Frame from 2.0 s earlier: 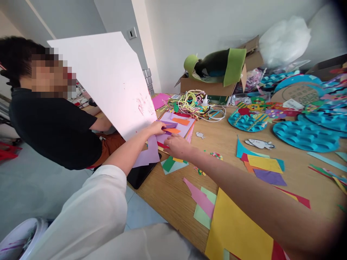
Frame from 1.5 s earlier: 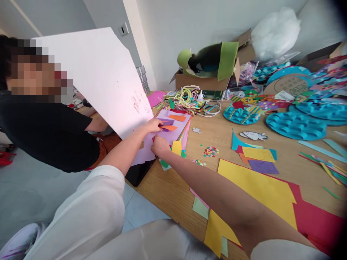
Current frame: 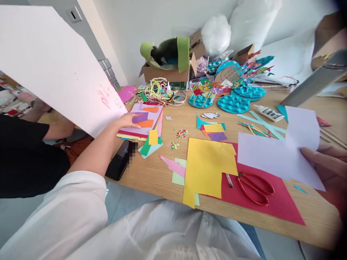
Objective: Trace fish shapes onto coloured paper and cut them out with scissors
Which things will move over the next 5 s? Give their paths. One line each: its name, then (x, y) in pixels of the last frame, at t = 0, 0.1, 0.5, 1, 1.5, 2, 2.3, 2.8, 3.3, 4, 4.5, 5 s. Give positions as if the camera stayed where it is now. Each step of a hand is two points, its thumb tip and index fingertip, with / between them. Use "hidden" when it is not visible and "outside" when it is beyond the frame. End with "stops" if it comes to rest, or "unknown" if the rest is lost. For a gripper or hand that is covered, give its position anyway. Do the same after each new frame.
lavender paper sheet: hidden (289, 156) (265, 174) (265, 176) (266, 179) (244, 169) (253, 172) (261, 175) (262, 175) (226, 194) (231, 216) (223, 214)
pink paper strip: (174, 166) (174, 166) (174, 166) (175, 168) (179, 156) (191, 155) (191, 154) (189, 160) (140, 117) (146, 132) stops
red-handled scissors: (250, 185) (250, 185) (250, 185) (250, 185) (250, 185) (250, 185) (250, 185) (250, 185) (250, 185) (250, 185) (252, 185) (275, 184)
left hand: (140, 127)/(139, 116) (143, 127)/(141, 116) (171, 170)/(177, 162) (167, 167)/(167, 166) (173, 159)/(170, 160) (186, 161)/(184, 160) (185, 160)/(184, 159) (174, 160)/(184, 160) (134, 124)/(132, 121) (216, 182)/(210, 184) (215, 194)/(221, 186) (215, 205)/(221, 194)

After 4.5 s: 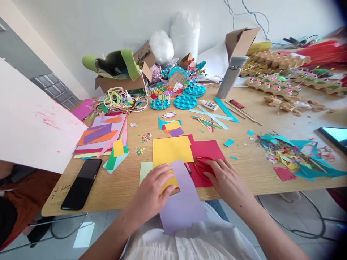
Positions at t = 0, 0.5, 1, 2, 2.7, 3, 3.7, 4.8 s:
lavender paper sheet: (183, 200) (184, 200) (182, 203) (177, 202) (179, 195) (181, 191) (176, 199) (152, 151)
red-handled scissors: (202, 167) (212, 161) (214, 163) stops
white pen: (188, 168) (188, 168) (192, 169) (203, 151) stops
left hand: (173, 185)/(177, 177) (180, 195)/(183, 183) (181, 195)/(183, 182) (182, 194)/(183, 178) (178, 187)/(180, 174) (178, 185)/(180, 174) (180, 187)/(181, 174) (149, 149)/(150, 152)
right hand: (208, 170)/(203, 165) (218, 165)/(213, 165) (200, 170)/(201, 176) (186, 170)/(189, 164) (189, 195)/(196, 184) (191, 201)/(193, 190) (201, 209)/(187, 200) (180, 145)/(182, 147)

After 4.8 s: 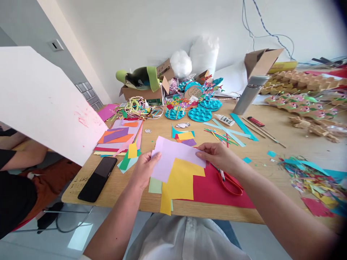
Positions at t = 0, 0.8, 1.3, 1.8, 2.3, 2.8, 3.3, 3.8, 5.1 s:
lavender paper sheet: (172, 155) (176, 172) (180, 169) (177, 170) stops
left hand: (164, 154)/(163, 158) (160, 172)/(164, 163) (174, 169)/(178, 165) (187, 183)/(186, 173) (187, 183)/(187, 174) (189, 178)/(187, 172) (187, 178)/(187, 171) (175, 159)/(178, 157) (149, 131)/(148, 130)
right hand: (194, 155)/(194, 157) (195, 161)/(194, 161) (196, 162)/(195, 161) (195, 162)/(194, 159) (201, 160)/(192, 165) (203, 162)/(192, 167) (202, 161)/(193, 168) (208, 140)/(200, 140) (215, 138)/(209, 135)

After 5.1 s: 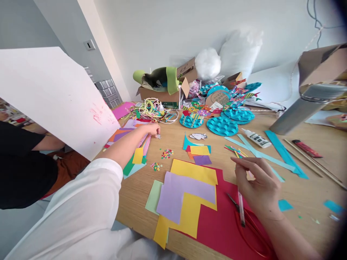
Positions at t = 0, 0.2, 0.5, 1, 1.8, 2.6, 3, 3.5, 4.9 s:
small white paper fish template: (157, 136) (157, 136) (157, 135) (170, 136) (197, 184) (198, 185) (199, 189) (203, 177) (202, 191)
left hand: (160, 136)/(159, 134) (155, 138)/(158, 135) (156, 139)/(158, 135) (171, 141)/(169, 138) (180, 170)/(182, 163) (133, 155)/(132, 148) (133, 148)/(134, 144) (160, 188)/(164, 182) (200, 203)/(200, 198)
right hand: (239, 166)/(231, 161) (239, 166)/(231, 161) (240, 166)/(231, 162) (234, 166)/(226, 161) (202, 183)/(203, 185) (203, 184)/(204, 184) (203, 187)/(204, 190) (208, 179)/(210, 176) (214, 176)/(216, 181)

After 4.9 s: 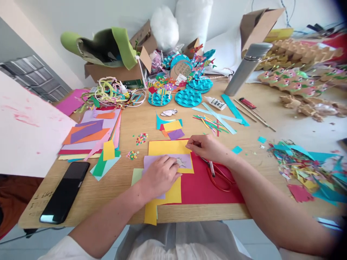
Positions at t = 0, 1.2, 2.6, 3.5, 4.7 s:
right hand: (187, 146)/(190, 150) (190, 164)/(187, 158) (196, 160)/(193, 155) (193, 155)/(183, 161) (208, 149)/(208, 149)

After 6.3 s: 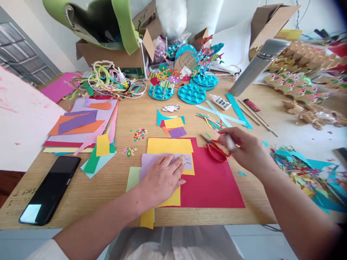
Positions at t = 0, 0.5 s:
white pen: (229, 141) (193, 138)
right hand: (219, 138)/(216, 137) (180, 145)/(183, 148)

